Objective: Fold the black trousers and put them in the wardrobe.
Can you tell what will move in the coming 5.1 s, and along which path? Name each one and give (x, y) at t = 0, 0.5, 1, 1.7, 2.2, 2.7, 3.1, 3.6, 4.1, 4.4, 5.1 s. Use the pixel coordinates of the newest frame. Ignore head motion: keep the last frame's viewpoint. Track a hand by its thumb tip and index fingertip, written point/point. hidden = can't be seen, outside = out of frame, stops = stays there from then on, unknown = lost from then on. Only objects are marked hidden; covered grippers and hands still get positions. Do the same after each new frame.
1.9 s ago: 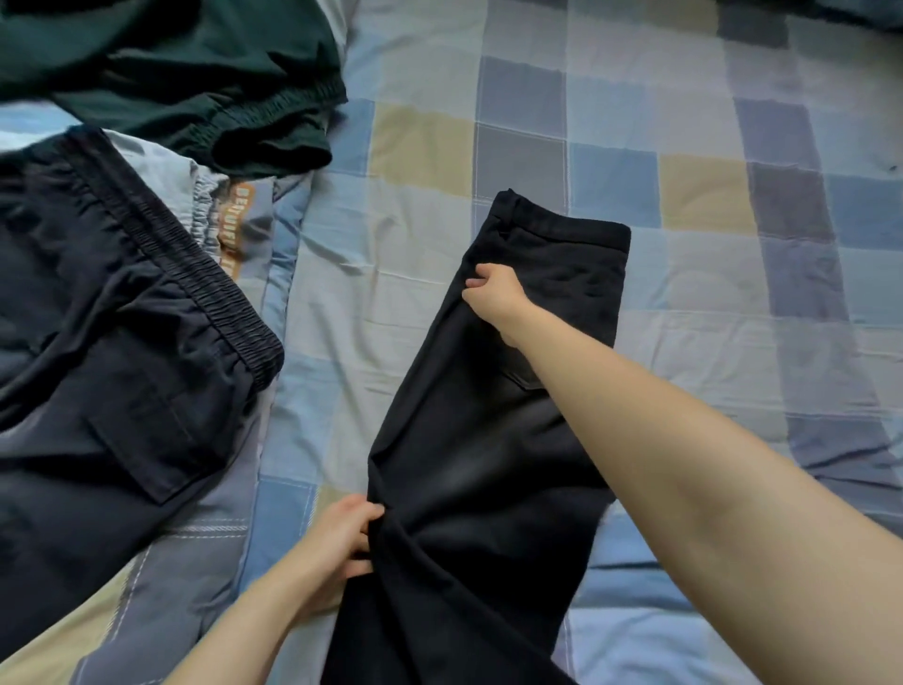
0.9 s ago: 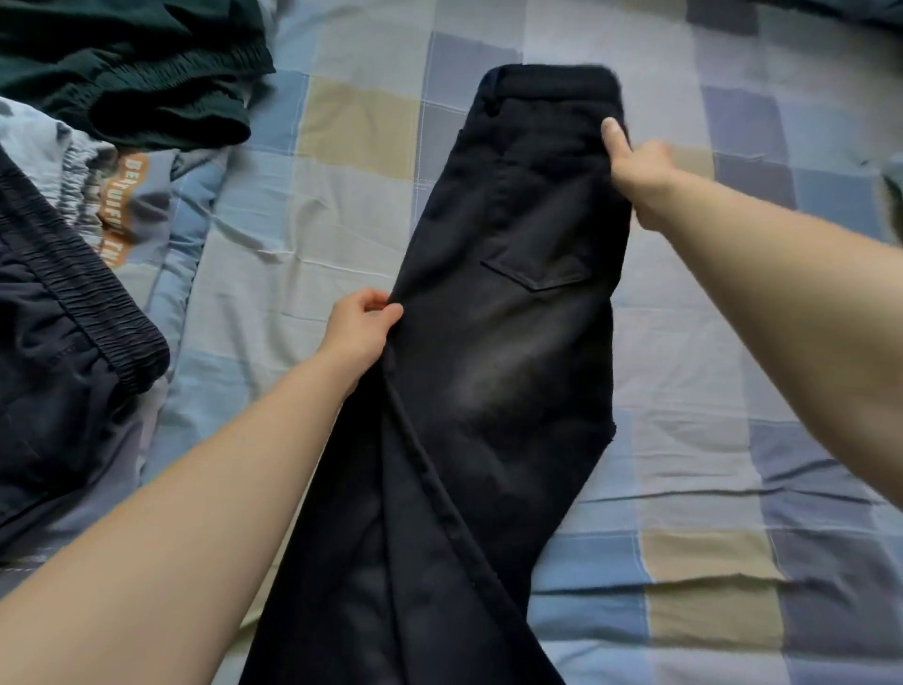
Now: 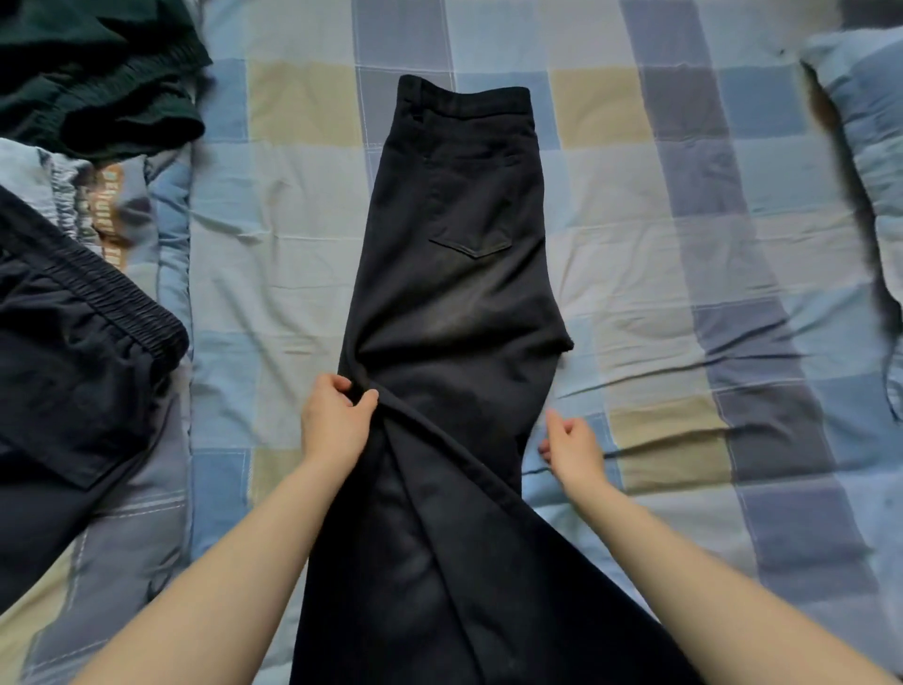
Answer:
black trousers: (449, 374) (450, 431) (436, 441) (426, 473) (425, 488) (420, 494) (425, 505) (422, 627) (431, 607) (439, 494) (438, 447)
left hand: (372, 391)/(350, 389) (419, 509)/(404, 513) (346, 543)/(354, 547) (347, 646)/(336, 637) outside outside outside outside outside (251, 545)/(278, 552) outside/(324, 672)
right hand: (547, 409)/(546, 438) outside (497, 496)/(506, 508) outside (479, 662)/outside outside outside outside outside (646, 592)/(597, 573) outside/(490, 677)

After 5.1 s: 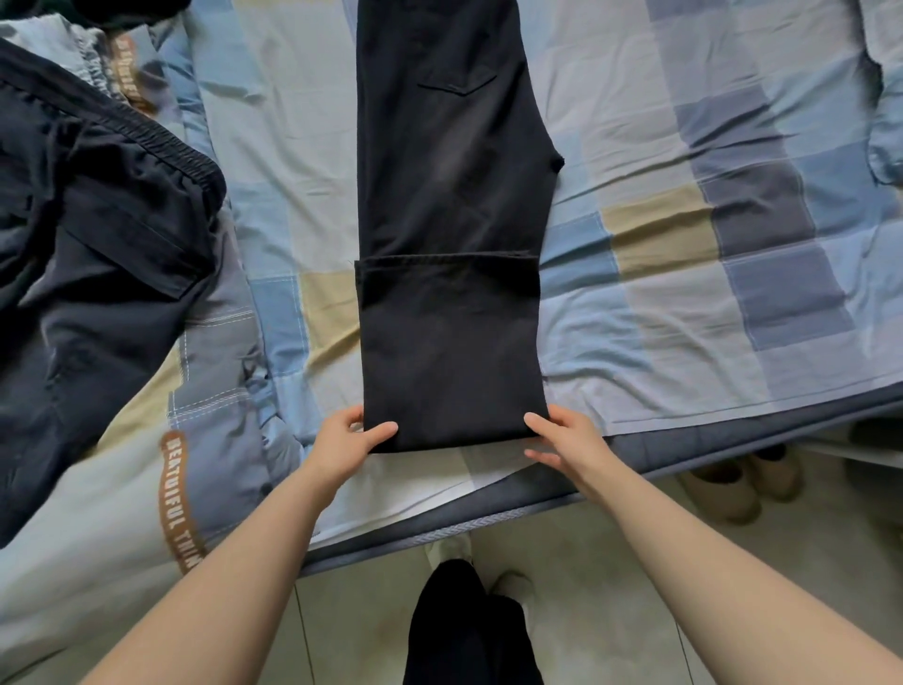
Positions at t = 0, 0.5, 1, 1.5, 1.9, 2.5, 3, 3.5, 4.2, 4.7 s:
black trousers: (451, 233) (464, 259) (498, 347) (484, 248) (473, 255) (456, 236) (455, 218) (454, 209) (459, 231) (498, 359)
left hand: (392, 423)/(390, 418) (394, 475)/(378, 485) (413, 588)/(414, 526) (417, 398)/(427, 392) (409, 348)/(413, 352) (393, 327)/(403, 331) (378, 203)/(372, 206) (409, 292)/(399, 283) (404, 323)/(396, 343) (433, 458)/(412, 379)
right hand: (526, 417)/(519, 412) (548, 461)/(549, 480) (611, 560)/(625, 549) (621, 309)/(616, 318) (565, 261)/(587, 278) (565, 282)/(511, 261) (556, 308)/(529, 284) (525, 260)/(521, 279) (530, 280)/(522, 299) (590, 385)/(589, 385)

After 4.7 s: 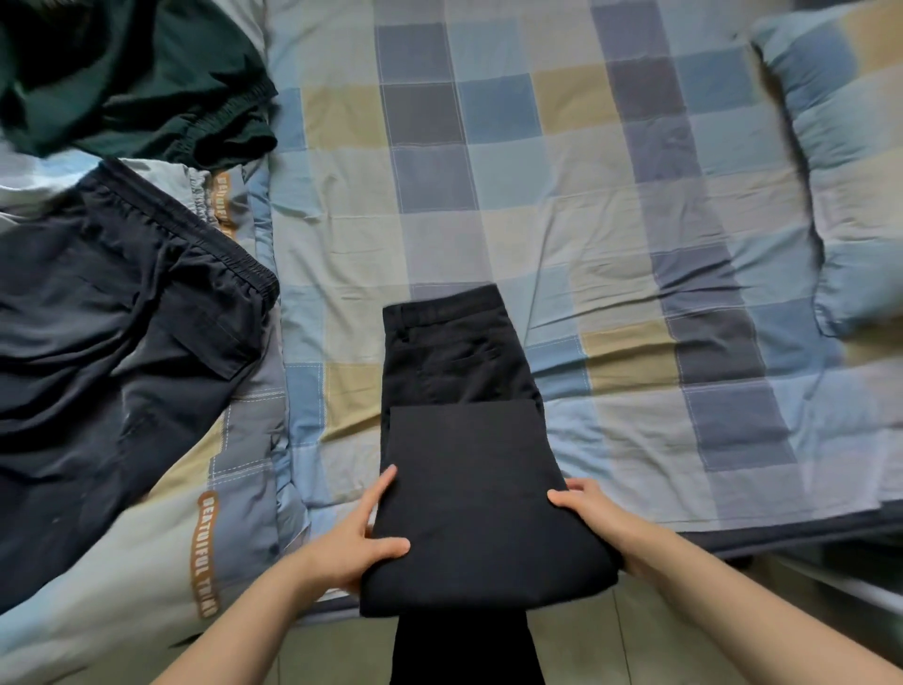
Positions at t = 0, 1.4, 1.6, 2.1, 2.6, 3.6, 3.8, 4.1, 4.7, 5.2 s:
black trousers: (473, 466) (457, 412) (470, 461) outside hidden hidden hidden hidden hidden hidden
left hand: (408, 549)/(401, 477) (408, 422)/(405, 436) (412, 454)/(410, 466) (655, 684)/(586, 629) unknown
right hand: (546, 498)/(549, 493) (517, 407)/(512, 437) (538, 447)/(526, 469) outside unknown

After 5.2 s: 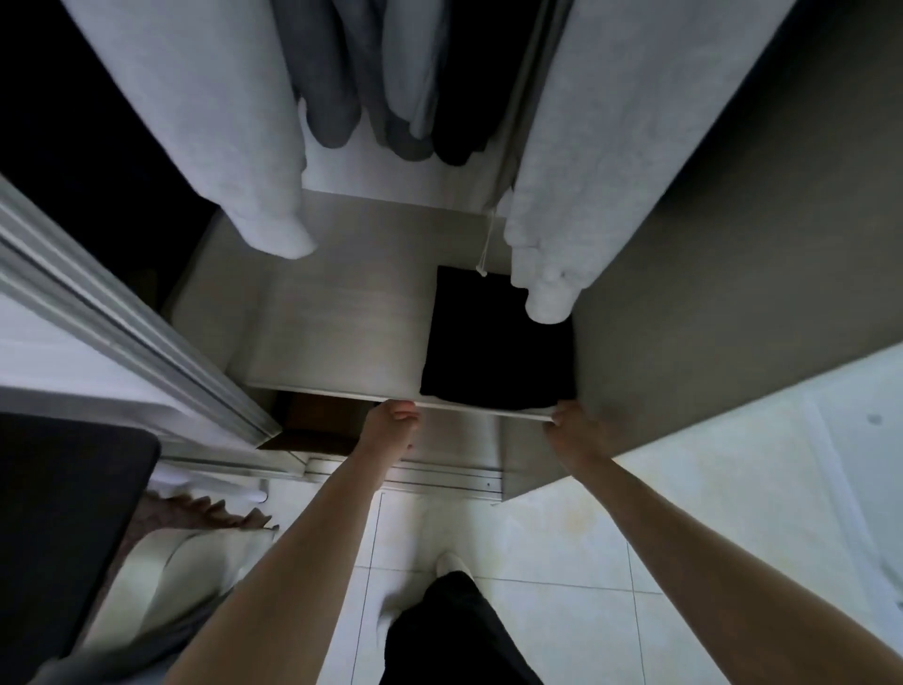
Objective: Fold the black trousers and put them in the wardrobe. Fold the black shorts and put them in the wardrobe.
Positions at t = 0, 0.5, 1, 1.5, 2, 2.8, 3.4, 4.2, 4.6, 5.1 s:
left hand: (411, 426)/(418, 414) (292, 595)/(294, 569) outside unknown
right hand: (550, 426)/(552, 414) (434, 507)/(420, 498) outside unknown

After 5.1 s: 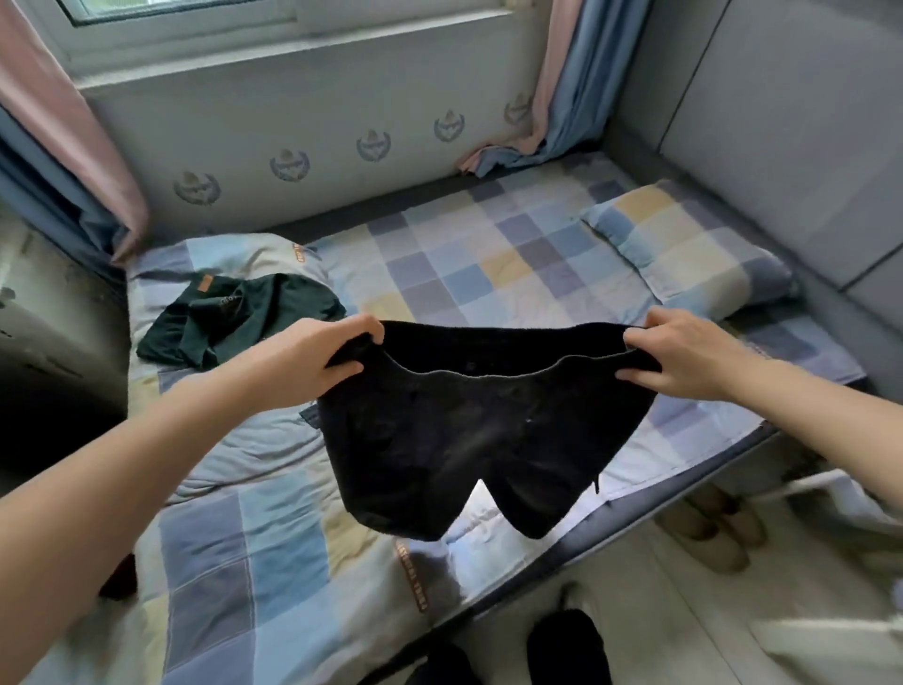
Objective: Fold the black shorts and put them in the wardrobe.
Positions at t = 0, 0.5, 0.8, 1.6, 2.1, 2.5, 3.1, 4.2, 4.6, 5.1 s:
black cargo shorts: (480, 424) (650, 419) (705, 413) (668, 384) (665, 393) (679, 362) (668, 444) (534, 420) stops
left hand: (359, 367)/(381, 339) (509, 343)/(541, 358) (538, 374)/(532, 382) (629, 320)/(570, 329) (619, 300)/(562, 301) (544, 318)/(527, 320) (549, 441)/(526, 441) (515, 443)/(498, 423) (529, 501)/(495, 499) (574, 493)/(567, 499)
right hand: (625, 379)/(644, 356) (827, 439)/(832, 419) (835, 353)/(843, 327) (871, 355)/(846, 329) (819, 354)/(832, 333) (847, 263)/(872, 256) (814, 341)/(796, 350) (621, 394)/(631, 396) (637, 455)/(632, 445) (632, 479)/(630, 495)

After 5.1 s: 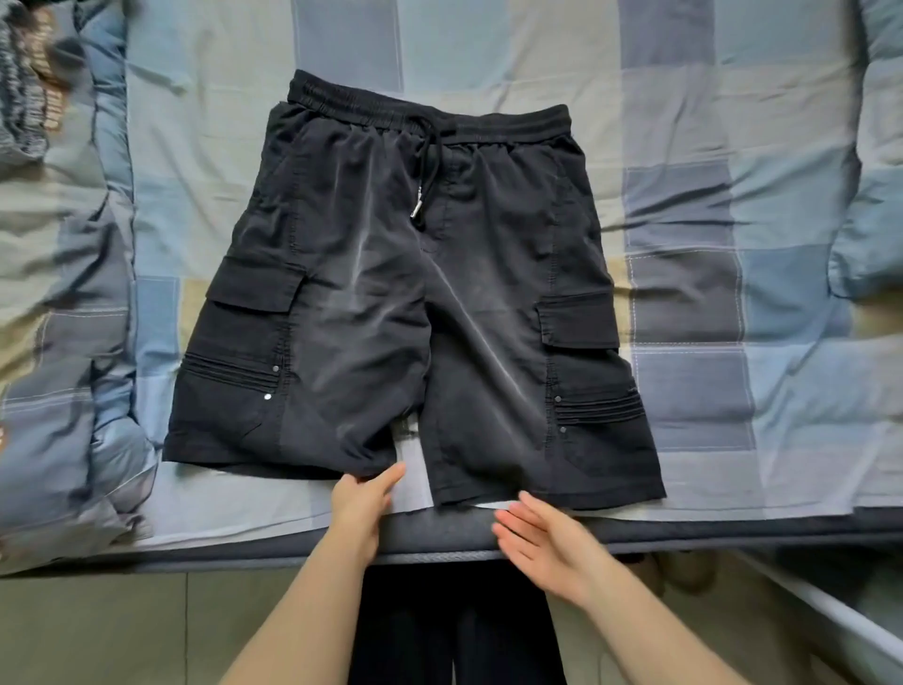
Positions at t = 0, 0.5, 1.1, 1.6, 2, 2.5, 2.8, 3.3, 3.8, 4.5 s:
black cargo shorts: (423, 304) (425, 314) (425, 302) (425, 303) (413, 294) (348, 295) (321, 315) (315, 311) (320, 306) (351, 369)
left hand: (402, 468)/(388, 471) (395, 531)/(385, 522) (536, 416)/(543, 378) (600, 374)/(585, 389) (536, 406)/(558, 395) (320, 370)/(320, 343) (192, 429)/(197, 419) (193, 432)/(176, 432) (215, 391)/(218, 394) (227, 480)/(222, 451)
right hand: (515, 500)/(499, 516) (419, 532)/(422, 527) (654, 363)/(638, 385) (658, 309)/(635, 362) (561, 207)/(559, 208) (420, 73)/(428, 69) (278, 130)/(295, 121) (229, 157)/(250, 136) (379, 375)/(394, 382) (486, 476)/(487, 477)

